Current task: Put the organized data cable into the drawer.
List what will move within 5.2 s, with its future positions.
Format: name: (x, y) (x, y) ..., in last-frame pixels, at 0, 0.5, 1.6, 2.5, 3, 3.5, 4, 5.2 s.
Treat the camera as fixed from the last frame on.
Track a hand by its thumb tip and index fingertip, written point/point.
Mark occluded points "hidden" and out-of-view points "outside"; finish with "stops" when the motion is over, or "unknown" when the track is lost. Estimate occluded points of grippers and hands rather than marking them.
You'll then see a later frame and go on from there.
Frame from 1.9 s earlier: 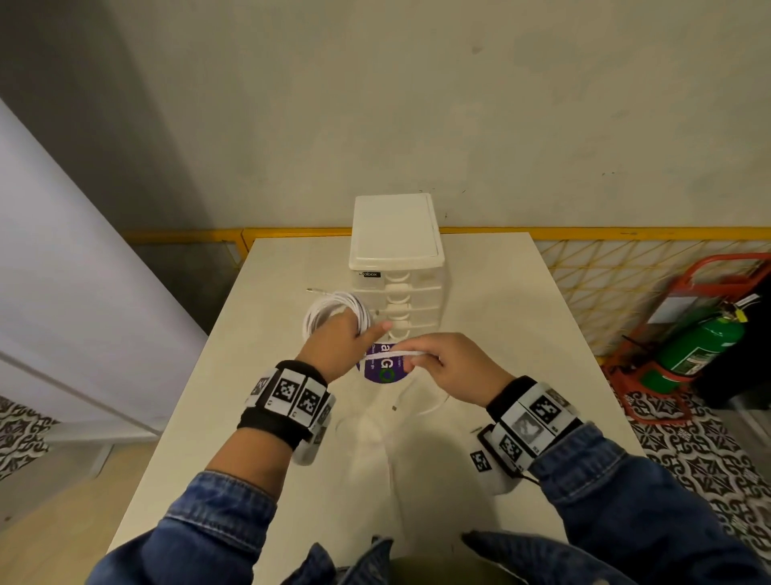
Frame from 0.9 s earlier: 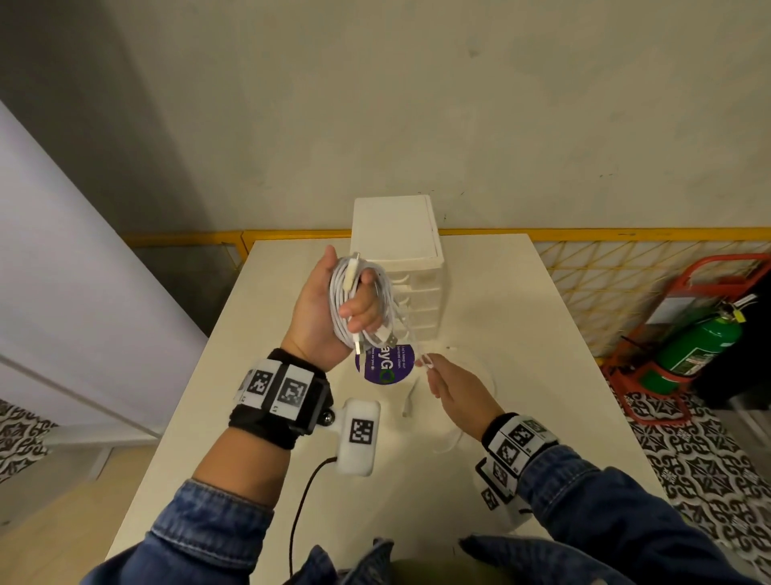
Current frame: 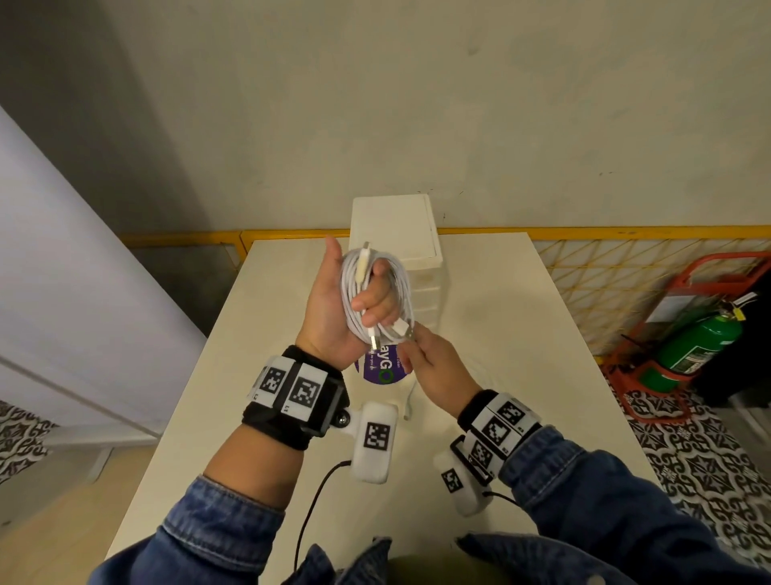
coiled white data cable: (376, 297) (351, 276) (399, 354) (410, 330) (395, 303) (322, 271) (391, 348) (402, 317)
left hand: (336, 238)/(388, 276) (297, 224)/(350, 241) (407, 313)/(424, 352) (404, 268)/(433, 324) (384, 243)/(413, 283) (308, 223)/(346, 239) (411, 297)/(424, 358) (409, 291)/(395, 327)
right hand: (403, 336)/(395, 346) (415, 372)/(410, 379) (440, 343)/(421, 341) (431, 348)/(434, 369) (430, 342)/(415, 371) (401, 390)/(383, 376) (423, 309)/(415, 304) (443, 281)/(389, 300)

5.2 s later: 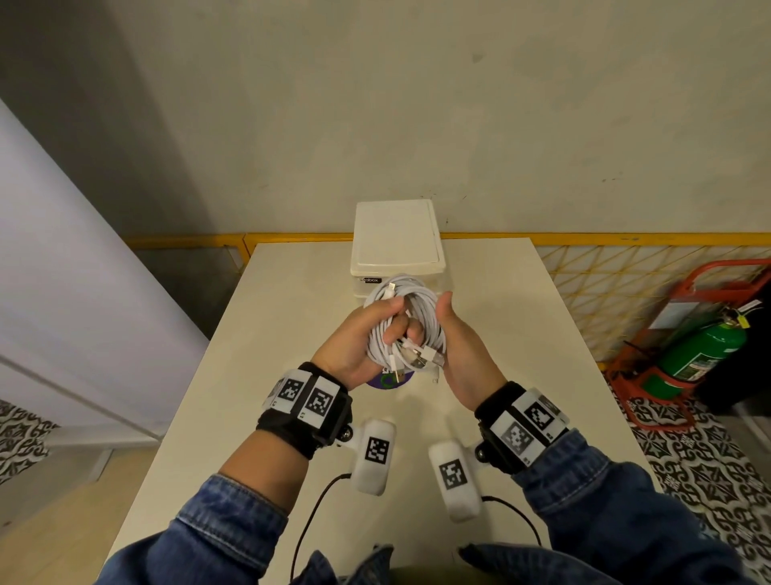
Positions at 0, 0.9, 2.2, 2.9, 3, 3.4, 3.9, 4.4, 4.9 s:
coiled white data cable: (405, 323) (423, 333) (475, 292) (459, 293) (459, 295) (455, 295) (456, 302) (403, 347) (400, 356)
clear plastic drawer: hidden hidden (398, 341) (399, 356) (400, 364) (398, 370) (399, 372) (400, 366) (400, 366)
left hand: (413, 297)/(398, 333) (411, 326)/(408, 307) (398, 341)/(404, 346) (403, 385)/(410, 387) (404, 393)/(410, 397) (401, 408)/(404, 413) (402, 412)/(399, 425) (423, 377)/(393, 325) (417, 387)/(386, 334)
right hand: (447, 287)/(392, 306) (453, 299)/(440, 301) (445, 246)/(477, 271) (437, 254)/(446, 275) (438, 253)/(447, 274) (438, 253)/(448, 275) (443, 252)/(458, 287) (414, 303)/(407, 335) (408, 339)/(405, 345)

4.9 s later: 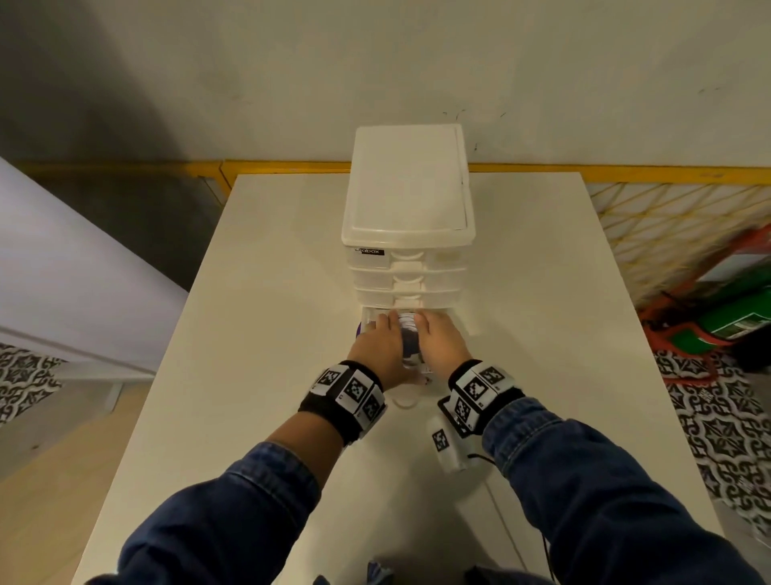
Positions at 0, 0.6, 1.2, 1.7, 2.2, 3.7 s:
coiled white data cable: (410, 337) (413, 341) (404, 342) (402, 340) (392, 335) hidden
clear plastic drawer: (410, 346) (410, 346) (410, 346) (409, 351) (404, 340) (408, 317)
left hand: (429, 377)/(393, 308) (424, 362)/(401, 321) (383, 221)/(360, 206) stops
right hand: (420, 316)/(415, 320) (426, 380)/(418, 360) (422, 398)/(419, 346) (426, 389)/(404, 329) (414, 376)/(392, 319) (412, 328)/(454, 301)

